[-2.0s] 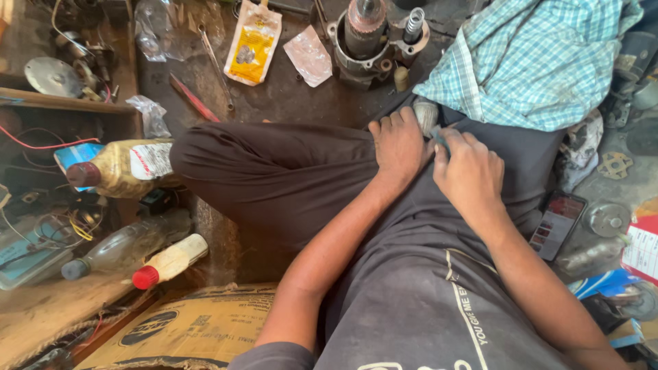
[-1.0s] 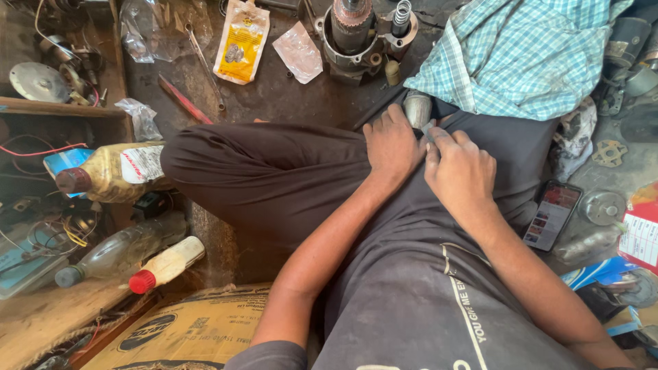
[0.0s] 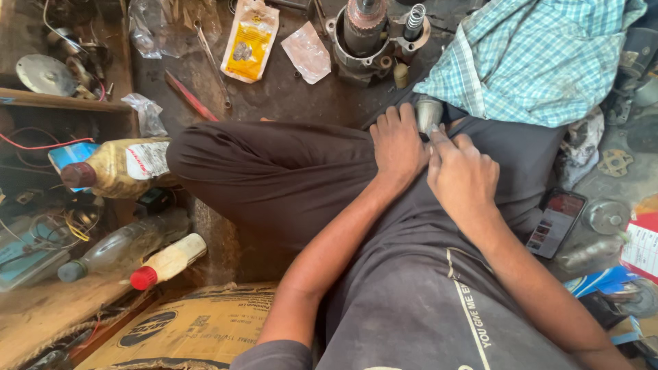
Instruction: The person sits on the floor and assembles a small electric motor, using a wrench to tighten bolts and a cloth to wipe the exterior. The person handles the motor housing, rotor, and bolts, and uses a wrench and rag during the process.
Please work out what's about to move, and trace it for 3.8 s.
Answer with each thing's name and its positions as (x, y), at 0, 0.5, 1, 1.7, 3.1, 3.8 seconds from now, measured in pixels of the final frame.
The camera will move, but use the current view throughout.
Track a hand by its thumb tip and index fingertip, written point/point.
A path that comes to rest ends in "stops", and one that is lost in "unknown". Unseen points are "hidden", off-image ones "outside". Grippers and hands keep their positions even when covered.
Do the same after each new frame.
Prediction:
cylindrical metal solenoid: (429, 114) (423, 109) (423, 114) (414, 116) stops
small blue-grey sandpaper piece: (434, 133) (446, 132) (458, 132) (430, 143) (417, 120) (415, 117)
left hand: (430, 135)/(409, 114) (428, 127)/(406, 114) (433, 132)/(408, 108) (415, 135)/(403, 102) (410, 135)/(402, 103) (410, 126)/(404, 103)
right hand: (431, 145)/(431, 122) (432, 132)/(431, 116) (451, 136)/(452, 117) (427, 150)/(430, 131) (418, 140)/(422, 120) (418, 134)/(420, 117)

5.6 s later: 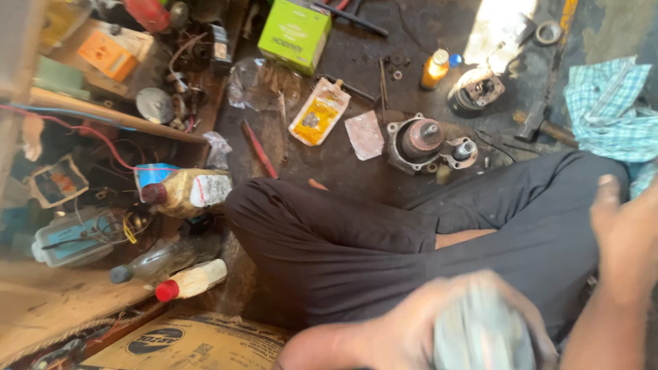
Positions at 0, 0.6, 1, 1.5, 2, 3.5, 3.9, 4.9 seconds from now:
cylindrical metal solenoid: (481, 331) (520, 200) (512, 192) (526, 179) (497, 177) (443, 182) stops
starter motor housing with rotor: (424, 146) (424, 146) (418, 153) (411, 146) (416, 148) (414, 147) (415, 149) (410, 146)
left hand: (461, 347)/(486, 308) (428, 199)/(382, 156) (412, 178)/(410, 111) (407, 178)/(384, 155) (451, 189)/(447, 167) (442, 198)/(437, 166) stops
right hand: (597, 191)/(644, 181) (542, 213)/(499, 196) (475, 204)/(519, 171) (532, 192)/(535, 154) (478, 191)/(507, 151) (426, 192)/(438, 158) (426, 191)/(439, 160) (432, 187)/(451, 153)

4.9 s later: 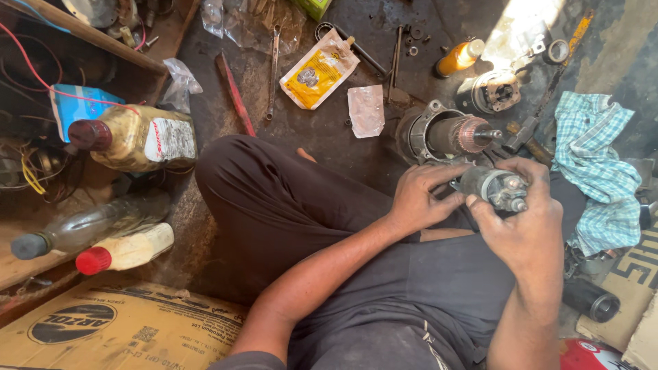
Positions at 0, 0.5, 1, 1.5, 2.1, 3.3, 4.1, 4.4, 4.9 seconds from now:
cylindrical metal solenoid: (493, 189) (489, 183) (492, 169) (501, 178) (491, 187) (479, 187) (489, 193) stops
starter motor housing with rotor: (442, 139) (444, 135) (448, 139) (441, 143) (439, 143) (439, 142) (465, 155) (469, 148) (493, 155)
left hand: (463, 200)/(469, 168) (465, 198)/(467, 168) (465, 196)/(465, 167) (461, 199)/(459, 168) (460, 199)/(461, 169) (454, 192)/(460, 166) (467, 208)/(458, 174) (513, 209)/(523, 182) (487, 181)/(487, 177)
right hand: (474, 193)/(507, 164) (471, 194)/(503, 160) (476, 173)/(510, 149) (497, 171)/(513, 150) (476, 196)/(503, 166) (463, 204)/(492, 167) (465, 200)/(491, 177) (465, 203)/(486, 178) (467, 199)/(494, 172)

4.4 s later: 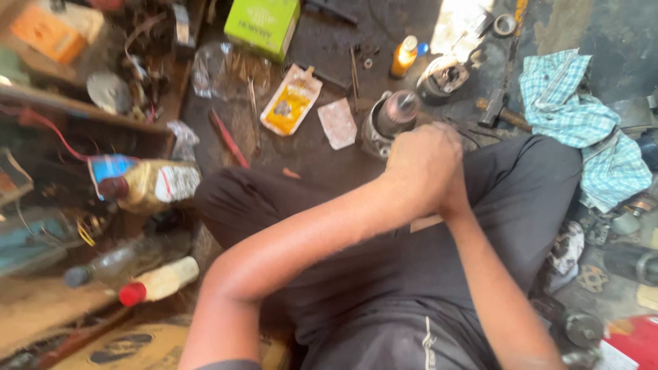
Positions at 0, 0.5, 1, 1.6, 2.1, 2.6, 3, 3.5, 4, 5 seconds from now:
cylindrical metal solenoid: (417, 152) (420, 154) (396, 138) (367, 119) stops
starter motor housing with rotor: (393, 118) (406, 118) (398, 125) (400, 131) (407, 133) (396, 123) (394, 112) (391, 113) (395, 120) (402, 118)
screwdriver with pale yellow handle: hidden hidden (428, 156) (428, 156) (440, 149) (430, 153) (430, 153) (430, 153) (430, 153) hidden
left hand: (442, 159)/(443, 133) (412, 141)/(410, 137) (393, 148)/(382, 129) (387, 126)/(362, 117) (389, 137)/(367, 111) (386, 131)/(372, 110) (386, 128)/(364, 107) (386, 132)/(364, 107) (382, 135)/(365, 106) (384, 138)/(363, 107)
right hand: (409, 167)/(420, 140) (421, 166)/(440, 135) (445, 160)/(449, 139) (447, 157)/(452, 136) (443, 157)/(446, 138) (465, 95)/(464, 93) (411, 28)/(408, 29) (416, 90)/(414, 79) (395, 108)/(391, 104) (440, 113)/(405, 80)

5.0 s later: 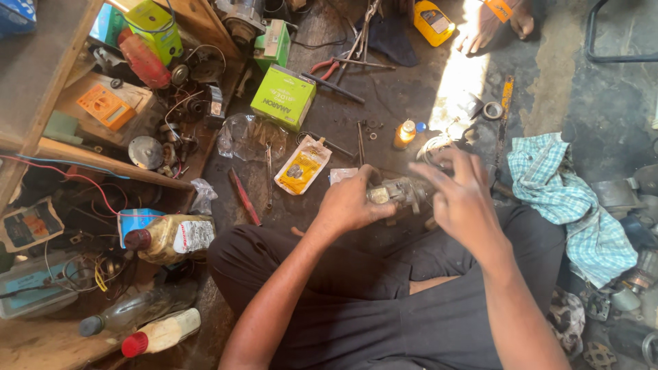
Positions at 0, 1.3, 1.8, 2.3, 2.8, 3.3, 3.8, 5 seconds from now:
cylindrical metal solenoid: (380, 194) (379, 194) (379, 194) (382, 202) (389, 200) (397, 202) (394, 201) (390, 201)
starter motor housing with rotor: (407, 193) (400, 191) (396, 181) (389, 172) stops
pale pink paper sheet: (342, 176) (342, 176) (342, 176) (342, 176) (343, 177) (365, 149) (317, 74) (317, 74)
yellow grease pouch: (302, 165) (302, 165) (302, 165) (302, 165) (302, 165) (302, 165) (299, 168) (218, 141)
left hand: (391, 210)/(373, 180) (392, 211)/(369, 180) (393, 208)/(364, 178) (398, 216)/(370, 188) (405, 219)/(375, 185) (411, 224)/(382, 186) (408, 220)/(380, 188) (407, 220)/(377, 185)
right hand: (441, 193)/(410, 165) (431, 199)/(399, 166) (420, 179)/(408, 167) (404, 189)/(403, 185) (343, 160)/(327, 154) (360, 134)/(358, 123) (310, 156)/(287, 154) (375, 101)/(371, 83)

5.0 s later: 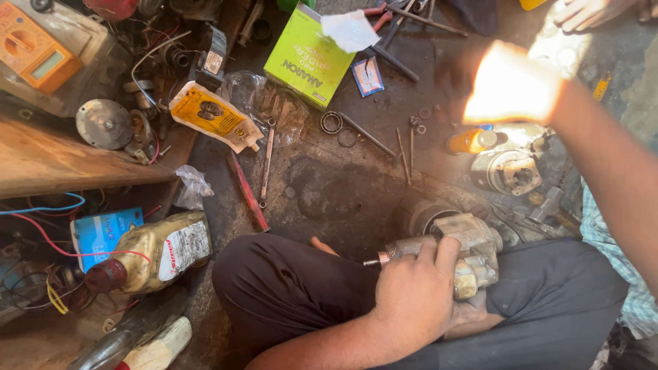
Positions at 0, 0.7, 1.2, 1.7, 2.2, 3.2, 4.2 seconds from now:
cylindrical metal solenoid: (463, 281) (448, 284) (448, 285) (451, 282) (451, 290) (332, 334) outside
starter motor housing with rotor: (468, 242) (468, 246) (474, 252) (482, 268) (485, 279) (385, 297) outside
blue checked cloth: (612, 247) (612, 247) (612, 247) (612, 247) (613, 222) (587, 212) (587, 212)
small orange bottle: (472, 141) (520, 88) stops
dark hollow metal cylinder: (430, 218) (430, 218) (430, 218) (430, 218) (430, 218) (430, 218) (489, 250)
left hand: (484, 314)/(447, 254) (469, 304)/(438, 254) (470, 305)/(444, 262) (471, 304)/(444, 257) (472, 314)/(446, 266) (359, 352)/(331, 300) outside
right hand: (448, 113)/(445, 83) (522, 83)/(531, 66) (553, 199)/(571, 189) (565, 235)/(594, 227) (620, 254)/(634, 260) (622, 278)/outside (465, 281)/(545, 270)

